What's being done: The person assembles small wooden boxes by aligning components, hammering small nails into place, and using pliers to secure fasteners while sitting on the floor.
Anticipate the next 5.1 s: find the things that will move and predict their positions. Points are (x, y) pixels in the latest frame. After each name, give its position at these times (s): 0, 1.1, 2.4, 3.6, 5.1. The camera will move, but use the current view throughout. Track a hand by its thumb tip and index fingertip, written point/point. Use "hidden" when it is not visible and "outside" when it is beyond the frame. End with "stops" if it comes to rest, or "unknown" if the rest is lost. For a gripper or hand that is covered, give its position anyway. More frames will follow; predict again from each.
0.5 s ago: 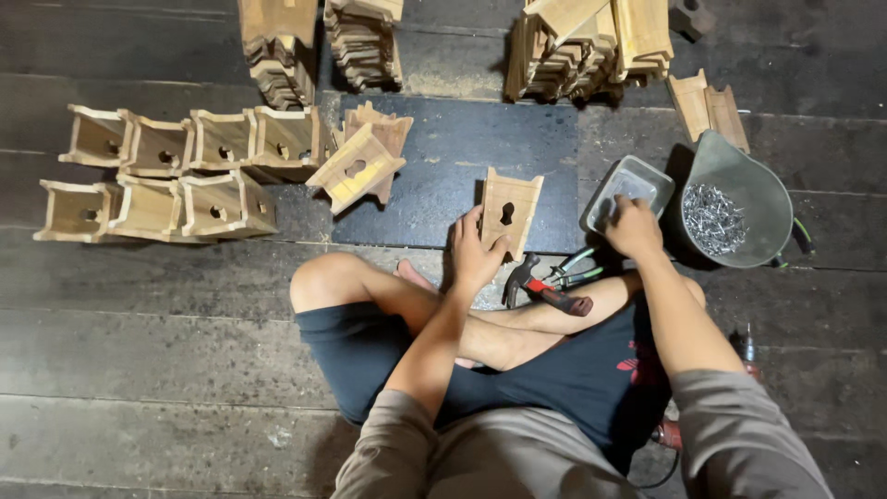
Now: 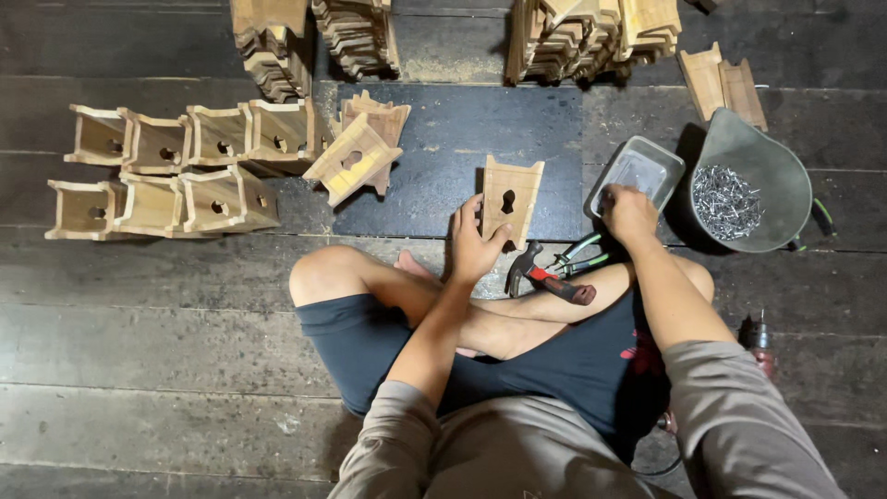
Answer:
assembled wooden box with keyhole cutout: (509, 202) (515, 206) (523, 199) (517, 216) (262, 208)
left hand: (508, 229)/(480, 197) (511, 251)/(487, 202) (504, 240)/(488, 208) (520, 257)/(477, 191) (300, 229)/(225, 223)
right hand: (605, 210)/(602, 197) (616, 194)/(629, 183) (529, 223)/(557, 181) (536, 241)/(562, 198) (550, 279)/(552, 253)

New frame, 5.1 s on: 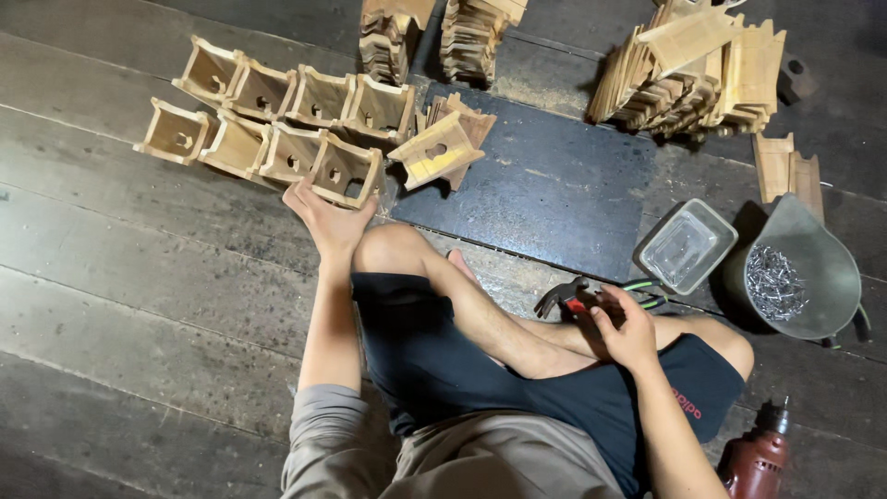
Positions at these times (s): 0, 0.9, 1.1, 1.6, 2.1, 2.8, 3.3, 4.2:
red and black claw hammer: (577, 304) (569, 307) (559, 298) (570, 286) stops
wooden panel with keyhole and yellow patch: (435, 151) (435, 151) (435, 151) (454, 132) (454, 130) (459, 125) (450, 145) (450, 145)
bunch of plain wooden panels: (754, 69) (754, 69) (754, 69) (754, 69) (754, 69) (764, 62) (725, 173) (654, 319)
left hand: (375, 200)/(313, 175) (370, 219)/(334, 167) (415, 199)/(405, 148) (470, 157)/(447, 115) (469, 155)/(442, 109) (478, 149)/(445, 104) (591, 194)/(572, 146) (679, 413)/(699, 289)
right hand: (593, 311)/(601, 286) (577, 334)/(574, 307) (576, 324)/(571, 292) (583, 308)/(583, 287) (684, 200)/(707, 183) (742, 86)/(803, 54) (705, 232)/(779, 186) (619, 370)/(667, 303)

